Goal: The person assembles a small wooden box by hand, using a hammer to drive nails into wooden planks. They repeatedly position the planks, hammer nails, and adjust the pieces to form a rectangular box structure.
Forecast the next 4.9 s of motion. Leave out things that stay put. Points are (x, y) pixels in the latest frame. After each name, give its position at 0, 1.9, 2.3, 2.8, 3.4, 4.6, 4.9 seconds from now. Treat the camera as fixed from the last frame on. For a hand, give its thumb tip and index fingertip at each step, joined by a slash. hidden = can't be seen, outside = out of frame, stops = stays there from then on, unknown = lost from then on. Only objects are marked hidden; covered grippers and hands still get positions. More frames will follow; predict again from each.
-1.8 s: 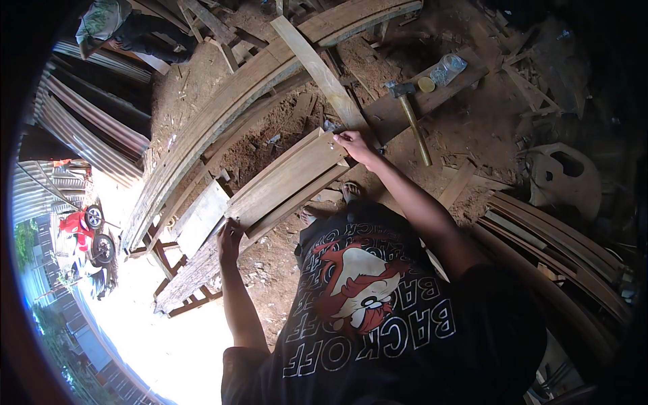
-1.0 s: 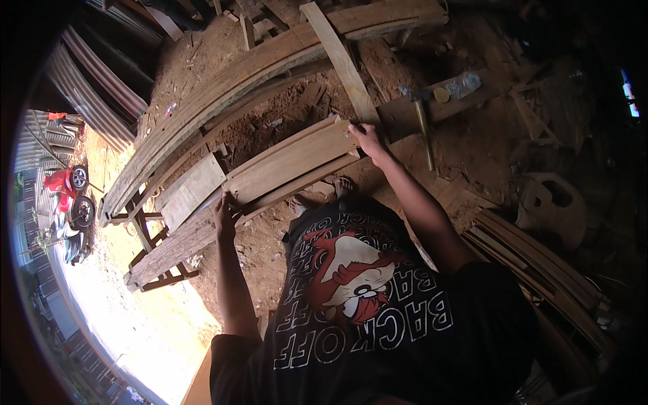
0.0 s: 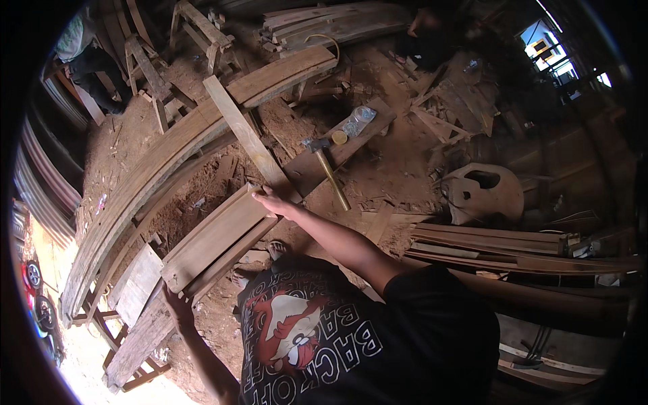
pale plywood panel: (138, 286) (143, 285) (134, 278) (114, 245) (137, 247) (122, 282) (135, 280)
left hand: (163, 286)/(168, 277) (162, 296)/(151, 266) (153, 290)/(143, 259) (137, 270)/(126, 219) (159, 271)/(148, 213) (136, 294)/(125, 259) (150, 288)/(144, 255)
right hand: (251, 193)/(257, 191) (380, 345)/(391, 338) (343, 330)/(351, 323) (302, 289)/(311, 285) (307, 290)/(315, 287) (309, 310)/(317, 305) (325, 335)/(335, 330)

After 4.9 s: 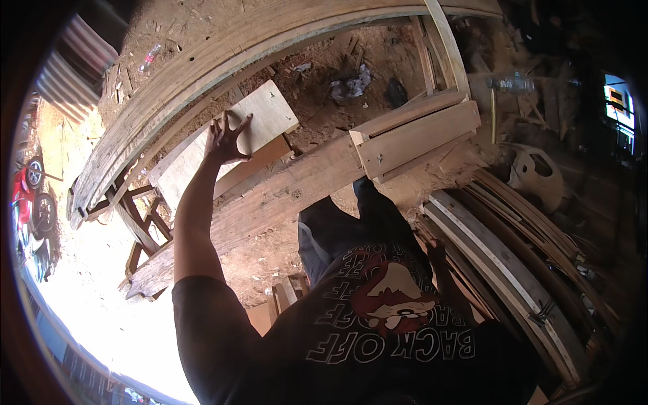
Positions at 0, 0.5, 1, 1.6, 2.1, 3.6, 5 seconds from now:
partly assembled wooden box: (415, 136) (415, 136) (415, 136) (415, 136) (408, 126) (404, 123) (406, 137)
left hand: (247, 160)/(250, 115) (247, 159)/(249, 118) (246, 130)/(225, 121) (311, 144)/(303, 137) (320, 142)/(311, 140) (338, 152)/(324, 151) (330, 157)/(321, 162)
right hand: (426, 242)/(431, 239) (435, 253)/(440, 249) (432, 230)/(437, 226) (461, 121)/(469, 114) (445, 98)/(442, 91) unknown

